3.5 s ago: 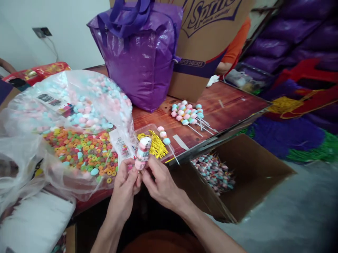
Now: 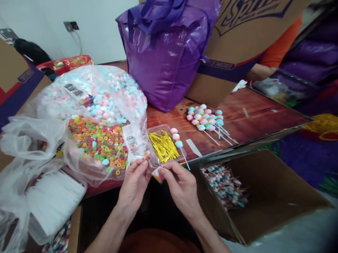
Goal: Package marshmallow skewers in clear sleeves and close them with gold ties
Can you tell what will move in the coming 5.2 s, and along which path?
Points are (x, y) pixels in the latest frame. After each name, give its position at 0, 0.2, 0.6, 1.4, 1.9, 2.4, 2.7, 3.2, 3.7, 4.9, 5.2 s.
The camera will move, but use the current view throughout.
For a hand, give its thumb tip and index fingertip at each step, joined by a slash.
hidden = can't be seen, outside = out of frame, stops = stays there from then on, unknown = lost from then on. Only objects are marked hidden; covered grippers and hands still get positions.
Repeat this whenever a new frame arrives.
pink, white and blue marshmallow skewer: (177, 139) (177, 139) (177, 139) (190, 138) (180, 162) (175, 165) (171, 164) (171, 167) (167, 162) (161, 164) (160, 159)
clear printed sleeve: (154, 170) (165, 169) (171, 169) (151, 148) (155, 149) (153, 152) (154, 154) (153, 155) (154, 155) (152, 153) (154, 152)
left hand: (149, 162)/(144, 163) (153, 158)/(151, 161) (160, 158)/(157, 164) (141, 144)/(141, 147) (146, 142)/(144, 145) (145, 143)/(142, 145) (146, 144)/(143, 142) (144, 145)/(140, 147) (146, 147)/(145, 146) (151, 148)/(152, 150) (157, 152)/(158, 151)
right hand: (162, 167)/(161, 176) (173, 166)/(173, 178) (181, 163)/(181, 178) (206, 161)/(201, 163) (209, 184)/(206, 187) (206, 184)/(203, 188) (199, 184)/(196, 189) (197, 185)/(195, 190) (191, 180)/(189, 186) (178, 185)/(176, 195) (171, 179)/(169, 186)

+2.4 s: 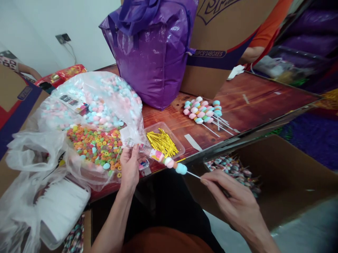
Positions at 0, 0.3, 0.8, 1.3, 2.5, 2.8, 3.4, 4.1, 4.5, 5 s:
pink, white and blue marshmallow skewer: (172, 164) (168, 163) (169, 165) (163, 161) (158, 164) (157, 159) (149, 148) (129, 143) (137, 143) (156, 145)
clear printed sleeve: (151, 153) (152, 154) (152, 155) (153, 155) (150, 153) (151, 152) (150, 148) (130, 142) (138, 142) (157, 144)
gold twist tie: hidden hidden hidden hidden hidden hidden hidden hidden (166, 141) (150, 159)
left hand: (140, 145)/(138, 147) (141, 146)/(140, 144) (140, 146)/(137, 149) (142, 148)/(141, 148) (147, 149)/(149, 150) (153, 152)/(155, 151) (161, 159)/(163, 159) (134, 155)/(134, 162) (136, 154)/(134, 164) (153, 160)/(149, 160)
right hand: (204, 180)/(201, 184) (197, 180)/(195, 185) (196, 181)/(195, 186) (190, 177)/(189, 183) (177, 183)/(176, 193) (170, 177)/(169, 185) (164, 174)/(165, 185) (169, 143)/(167, 147) (171, 143)/(168, 143) (154, 159)/(157, 164)

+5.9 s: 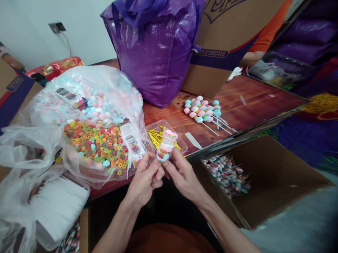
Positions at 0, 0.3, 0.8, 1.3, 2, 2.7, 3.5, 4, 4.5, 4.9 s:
pink, white and blue marshmallow skewer: (166, 147) (165, 146) (166, 144) (159, 140) (190, 156) hidden hidden hidden hidden hidden
clear printed sleeve: (167, 144) (165, 143) (167, 142) (159, 138) (190, 154) hidden hidden hidden hidden hidden
gold twist tie: (161, 163) (161, 163) (159, 160) (161, 162) (187, 169) hidden hidden hidden hidden hidden
bunch of marshmallow skewers: (203, 110) (203, 110) (203, 110) (203, 110) (203, 110) (203, 110) (199, 110) (186, 119) (189, 114) (189, 114)
clear printed sleeve: hidden hidden hidden hidden hidden (138, 148) (139, 150) (144, 153) (160, 152) (162, 155)
left hand: (162, 158)/(158, 162) (162, 161)/(157, 168) (159, 159)/(159, 156) (160, 156)/(156, 156) (183, 160)/(187, 177) (144, 149)/(144, 145) (134, 144)/(134, 145) (141, 144)/(143, 145) (156, 150)/(152, 147) (154, 148)/(155, 147)
right hand: (164, 160)/(164, 163) (164, 159)/(166, 165) (161, 159)/(164, 164) (166, 160)/(158, 158) (198, 171)/(193, 175) unknown

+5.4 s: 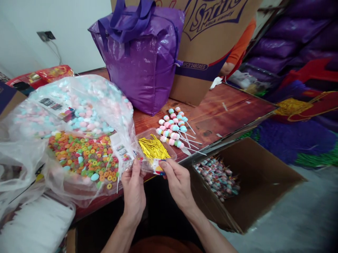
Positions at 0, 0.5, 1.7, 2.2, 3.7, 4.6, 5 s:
clear printed sleeve: (151, 165) (144, 156) (141, 153) (142, 156) (140, 154) (123, 151) (126, 147)
pastel marshmallow skewer: hidden hidden (162, 161) (155, 161) (142, 156) (123, 153) (126, 149)
left hand: (138, 158)/(139, 159) (133, 151)/(129, 152) (129, 146)/(128, 149) (131, 148)/(132, 150) (147, 158)/(150, 156) (125, 163)/(128, 166) (130, 161)/(130, 163)
right hand: (162, 161)/(168, 177) (177, 140)/(175, 144) (182, 169)/(179, 169) (174, 171)/(171, 173) (160, 179)/(164, 194) (151, 142)/(149, 144) (153, 144)/(150, 144)

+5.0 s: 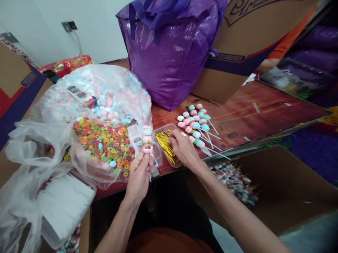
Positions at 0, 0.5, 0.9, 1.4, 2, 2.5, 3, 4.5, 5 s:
clear printed sleeve: (148, 139) (165, 142) (164, 141) (169, 144) (175, 148) (168, 142) (173, 146) hidden hidden
pastel marshmallow skewer: (148, 141) (164, 143) (163, 143) (168, 146) (175, 150) (167, 144) (172, 149) hidden hidden
gold twist tie: (169, 135) (155, 157) (157, 159) (154, 155) (168, 168) (169, 166) (167, 172) hidden hidden
clear printed sleeve: hidden hidden hidden hidden hidden hidden (144, 148) (160, 159) (174, 162)
left hand: (152, 153)/(151, 155) (159, 155)/(157, 156) (159, 158)/(157, 158) (161, 156)/(161, 161) (167, 164)/(170, 166) (171, 161)/(165, 160) (165, 155)/(175, 160) (154, 156)/(149, 158) (166, 155)/(162, 155)
right hand: (172, 139)/(168, 139) (161, 159)/(164, 162) (162, 158)/(166, 164) (165, 162)/(165, 168) (172, 166)/(174, 172) (177, 167)/(167, 164) (177, 169)/(173, 172) (165, 165)/(165, 158) (180, 162)/(180, 171)

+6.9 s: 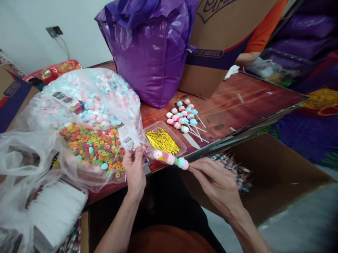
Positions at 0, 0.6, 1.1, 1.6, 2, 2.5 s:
pink and green marshmallow skewer: (172, 160) (166, 159) (164, 161) (164, 161) (158, 155) (155, 155)
left hand: (141, 146)/(140, 147) (138, 146)/(139, 148) (152, 150)/(148, 150) (154, 151)/(152, 148) (160, 155)/(159, 151) (157, 153)/(158, 151)
right hand: (191, 167)/(187, 169) (184, 167)/(178, 170) (179, 170)/(174, 176) (179, 168)/(175, 175) (171, 164)/(166, 169) (171, 164)/(167, 169)

